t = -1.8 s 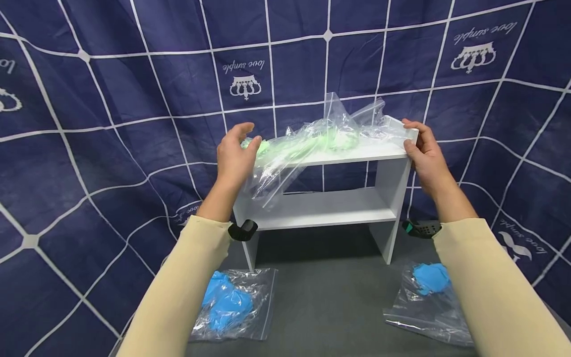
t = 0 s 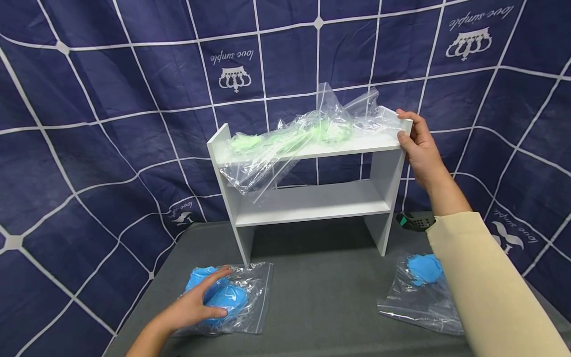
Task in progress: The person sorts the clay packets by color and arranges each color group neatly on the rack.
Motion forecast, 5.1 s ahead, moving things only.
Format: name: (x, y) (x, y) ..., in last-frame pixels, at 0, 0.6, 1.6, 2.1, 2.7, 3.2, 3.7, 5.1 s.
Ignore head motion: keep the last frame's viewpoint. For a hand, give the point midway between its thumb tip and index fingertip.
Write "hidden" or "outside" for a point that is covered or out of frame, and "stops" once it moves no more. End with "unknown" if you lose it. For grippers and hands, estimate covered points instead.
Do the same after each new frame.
blue clay packet in clear zip bag: (231, 298) (229, 301) (232, 295) (241, 277) (264, 243) (268, 211) (272, 199) (266, 207)
left hand: (226, 295) (224, 310) (228, 300) (240, 280) (260, 243) (263, 210) (263, 196) (239, 209)

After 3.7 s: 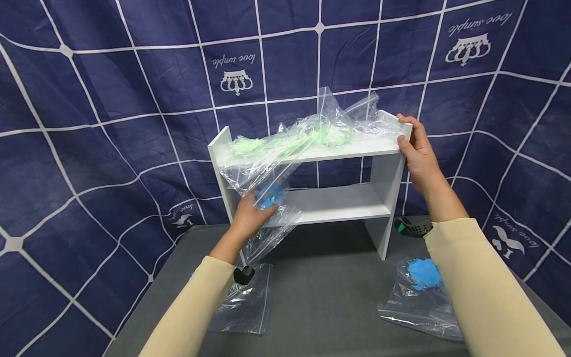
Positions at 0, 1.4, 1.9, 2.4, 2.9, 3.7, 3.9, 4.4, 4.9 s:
blue clay packet in clear zip bag: (243, 302) (243, 302) (243, 302) (243, 302) (216, 290) (220, 295) (224, 294) (247, 299) (274, 297)
left hand: (264, 199) (239, 212) (211, 244) (202, 277) (205, 294) (209, 296) (215, 296) (242, 298) (269, 296)

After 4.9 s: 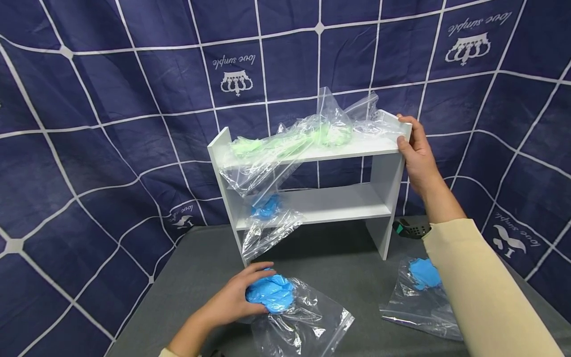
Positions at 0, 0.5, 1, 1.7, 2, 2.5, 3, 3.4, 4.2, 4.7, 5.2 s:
blue clay packet in clear zip bag: (274, 297) (303, 285) (305, 228) (283, 197) (275, 194) stops
left hand: (269, 296) (297, 283) (296, 223) (266, 196) (262, 196) (262, 198) (253, 199) (228, 194) (202, 137) (214, 135) (213, 140)

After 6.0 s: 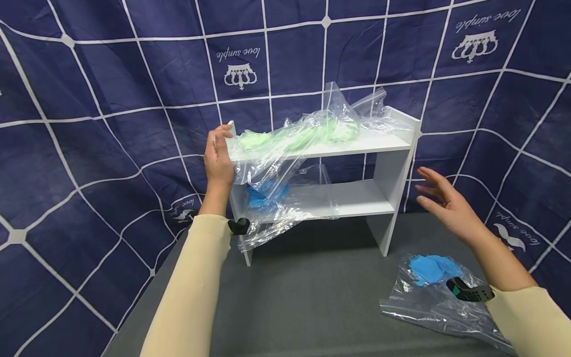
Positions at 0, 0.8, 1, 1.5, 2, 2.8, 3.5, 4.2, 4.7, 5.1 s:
blue clay packet in clear zip bag: (426, 275) (426, 275) (426, 275) (425, 273) (426, 275) (424, 272) (397, 244) (344, 191) (326, 185) (319, 193)
right hand: (421, 181) (429, 246) (429, 253) (424, 270) (423, 273) (421, 271) (396, 245) (343, 186) (323, 180) (317, 187)

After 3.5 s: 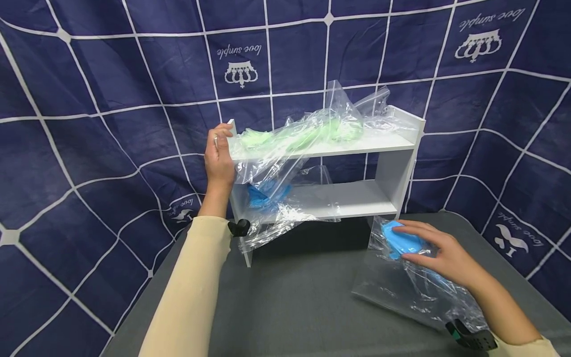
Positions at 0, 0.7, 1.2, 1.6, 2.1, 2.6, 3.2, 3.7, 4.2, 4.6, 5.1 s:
blue clay packet in clear zip bag: (401, 245) (348, 191) (328, 185) (321, 193) stops
right hand: (400, 246) (346, 186) (325, 180) (318, 187) (317, 191) (325, 186) (373, 218) (420, 247) (442, 264) (443, 268) (445, 272)

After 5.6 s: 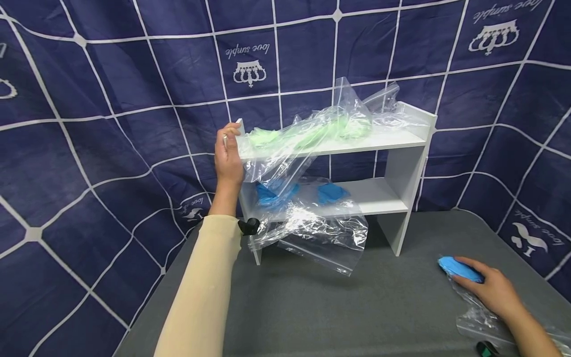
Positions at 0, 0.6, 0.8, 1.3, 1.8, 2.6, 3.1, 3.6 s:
blue clay packet in clear zip bag: (460, 272) (447, 258) (441, 247) (411, 207) (381, 180) (366, 182) (364, 188) (360, 191)
right hand: (458, 270) (443, 257) (438, 247) (405, 206) (375, 176) (365, 177) (363, 182) (366, 175)

